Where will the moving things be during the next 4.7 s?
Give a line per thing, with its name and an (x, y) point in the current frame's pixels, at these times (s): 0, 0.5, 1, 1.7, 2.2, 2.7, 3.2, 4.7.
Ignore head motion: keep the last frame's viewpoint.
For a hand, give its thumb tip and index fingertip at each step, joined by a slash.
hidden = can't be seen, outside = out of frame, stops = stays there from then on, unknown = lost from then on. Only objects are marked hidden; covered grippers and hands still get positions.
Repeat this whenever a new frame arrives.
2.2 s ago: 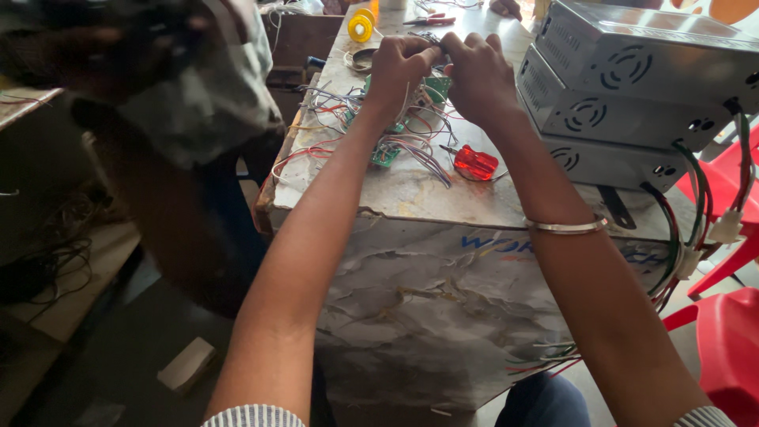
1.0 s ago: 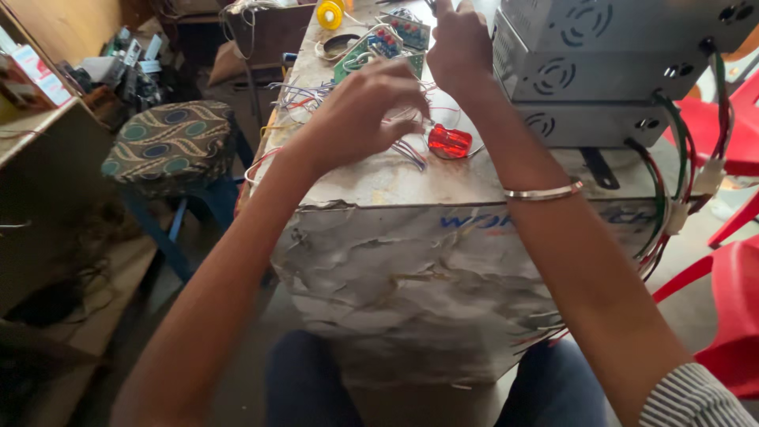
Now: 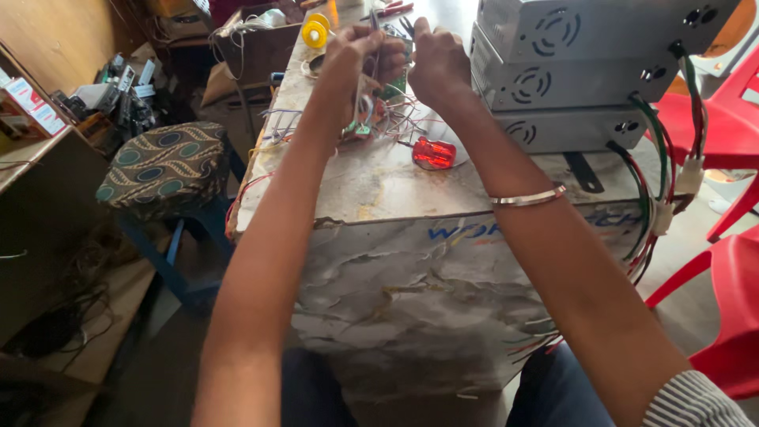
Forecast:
dark-handled wire cutters: (409, 31) (408, 12) (405, 24) (413, 22) (442, 48) (410, 19) (410, 22) (405, 16)
green circuit board with bundle of wires: (365, 116) (368, 112) (366, 109) (388, 102) (394, 83) (393, 100) (386, 104) (385, 103)
left hand: (378, 31)/(382, 32) (364, 32)/(364, 29) (379, 35)/(381, 30) (415, 71)/(372, 39) (383, 59)/(383, 27) (375, 29)/(361, 44) (388, 37)/(386, 32) (375, 39)/(375, 37)
right hand: (417, 59)/(422, 35) (396, 20)/(396, 18) (385, 18)/(385, 22) (400, 7)/(398, 15) outside (391, 21)/(388, 27) (382, 19)/(379, 23) (387, 32)/(385, 18)

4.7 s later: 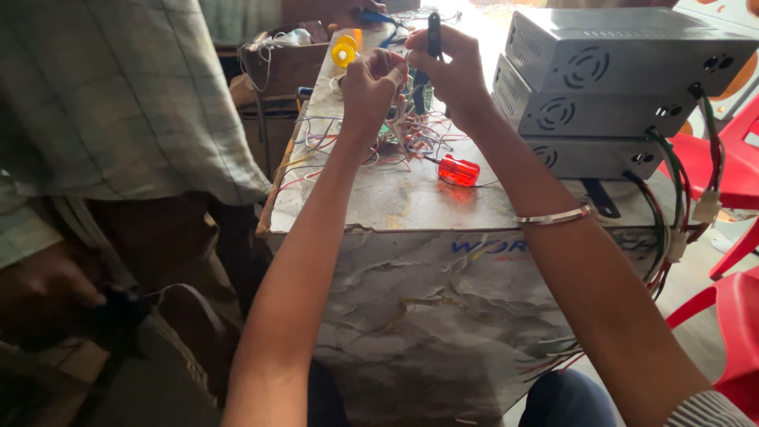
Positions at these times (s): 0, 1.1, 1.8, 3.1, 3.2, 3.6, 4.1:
dark-handled wire cutters: (433, 47) (426, 54) (428, 53) (422, 86) (426, 81) (435, 65) (420, 46)
left hand: (402, 66)/(403, 64) (394, 64)/(394, 64) (398, 66)/(399, 61) (400, 73)/(400, 68) (402, 73)/(405, 68) (395, 76)/(389, 70) (386, 66)/(378, 61)
right hand: (415, 61)/(414, 48) (413, 67)/(411, 61) (412, 66)/(408, 56) (424, 105)/(430, 108) (422, 106)/(425, 110) (437, 85)/(432, 78) (437, 74)/(433, 52)

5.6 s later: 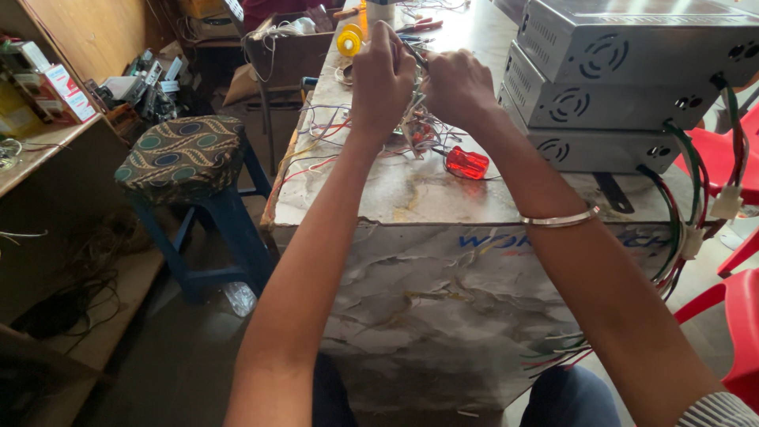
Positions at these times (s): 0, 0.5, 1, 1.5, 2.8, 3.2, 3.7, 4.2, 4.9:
dark-handled wire cutters: (421, 61) (433, 46) (433, 43) (431, 44) (429, 52) (425, 61) (416, 64) (452, 79) (447, 70)
left hand: (405, 48)/(395, 48) (405, 47)/(415, 45) (412, 38)/(423, 52) (415, 40)/(422, 54) (411, 40)/(417, 58) (435, 66)/(410, 64) (427, 69)/(407, 76) (407, 48)/(391, 57) (408, 53)/(406, 53)
right hand: (432, 79)/(432, 74) (460, 60)/(456, 35) (456, 62)/(458, 35) (453, 66)/(453, 35) (437, 60)/(445, 61) (428, 70)/(435, 84) (414, 82)/(424, 93) (434, 77)/(436, 87) (427, 85)/(430, 91)

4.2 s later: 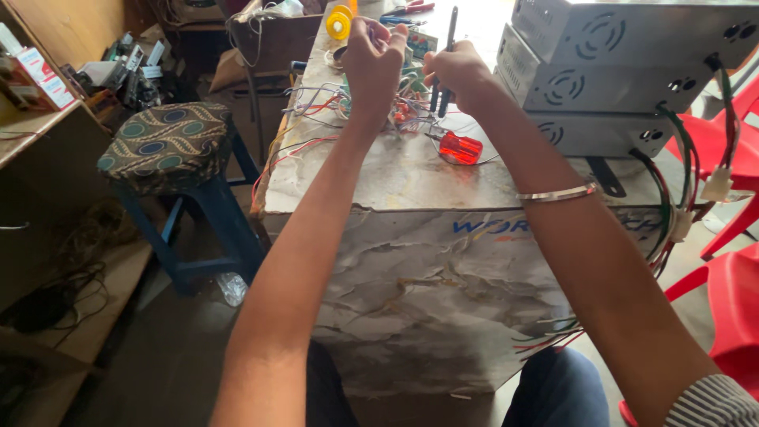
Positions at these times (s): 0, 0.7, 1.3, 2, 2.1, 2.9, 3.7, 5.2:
dark-handled wire cutters: (447, 62) (441, 52) (429, 46) (413, 47) (414, 47) (428, 39) (418, 43) (451, 30)
left hand: (400, 28)/(384, 38) (402, 34)/(400, 34) (398, 27)/(395, 17) (394, 20)/(391, 30) (394, 20)/(391, 30) (406, 20)/(413, 43) (423, 48)/(403, 49) (405, 20)/(409, 28)
right hand: (428, 60)/(430, 70) (421, 68)/(424, 74) (428, 60)/(424, 53) (420, 71)/(408, 59) (409, 64)/(407, 57) (423, 49)/(438, 51) (420, 57)/(431, 82) (435, 23)/(428, 48)

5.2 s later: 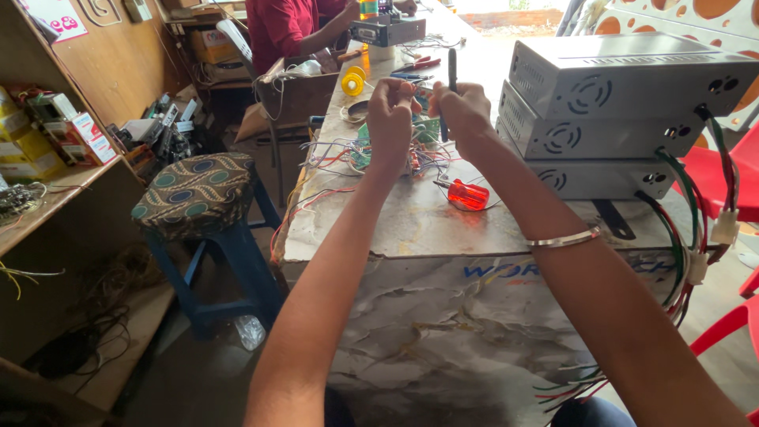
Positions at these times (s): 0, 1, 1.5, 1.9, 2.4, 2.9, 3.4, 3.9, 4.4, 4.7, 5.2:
dark-handled wire cutters: (451, 88) (440, 79) (440, 79) (435, 78) (433, 83) (420, 99) (416, 102) (424, 94) (428, 89) (424, 102) (419, 102)
left hand: (409, 82)/(413, 88) (404, 89)/(405, 92) (404, 86)/(402, 90) (393, 88)/(393, 91) (399, 89)/(396, 88) (393, 91)/(391, 88) (396, 94)/(394, 90) (402, 90)/(397, 91) (399, 89)/(396, 90) stops
right hand: (436, 83)/(431, 104) (416, 88)/(417, 88) (420, 89)/(421, 89) (419, 94)/(418, 85) (415, 99)/(423, 82) (406, 117)/(415, 96) (406, 116)/(410, 104) (413, 109)/(418, 96) (419, 103)/(422, 95) (424, 112)/(423, 111) (420, 114)/(419, 109)

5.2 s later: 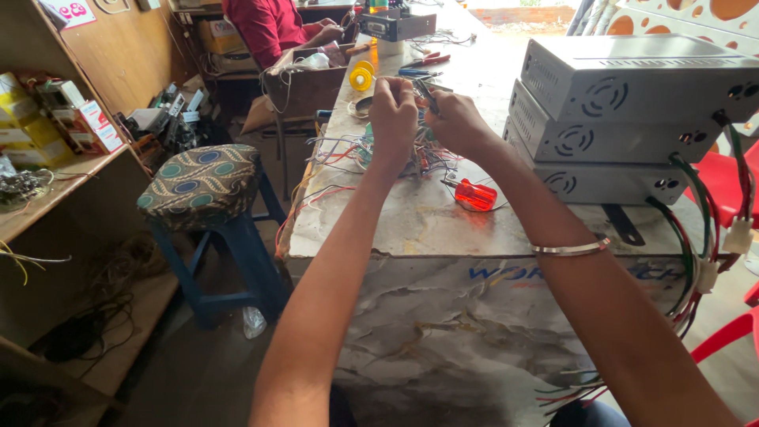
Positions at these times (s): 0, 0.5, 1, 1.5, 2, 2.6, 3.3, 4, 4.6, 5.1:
dark-handled wire cutters: (429, 100) (427, 100) (425, 95) (426, 91) (427, 92) (430, 100) (431, 103) (462, 89) (442, 81) (450, 73)
left hand: (406, 82)/(404, 87) (407, 85)/(404, 88) (408, 83)/(406, 89) (431, 96)/(415, 93) (439, 102)/(425, 100) (434, 106)/(413, 108) (431, 106)/(417, 104) (402, 82)/(395, 65) (403, 89)/(407, 84) (420, 88)/(420, 93)
right hand: (429, 112)/(429, 107) (429, 115)/(430, 109) (432, 110)/(437, 112) (431, 101)/(437, 107) (432, 105)/(440, 109) (431, 117)/(433, 122) (426, 115)/(434, 126) (449, 87)/(445, 97) (423, 95)/(424, 92) (431, 78)/(430, 78)

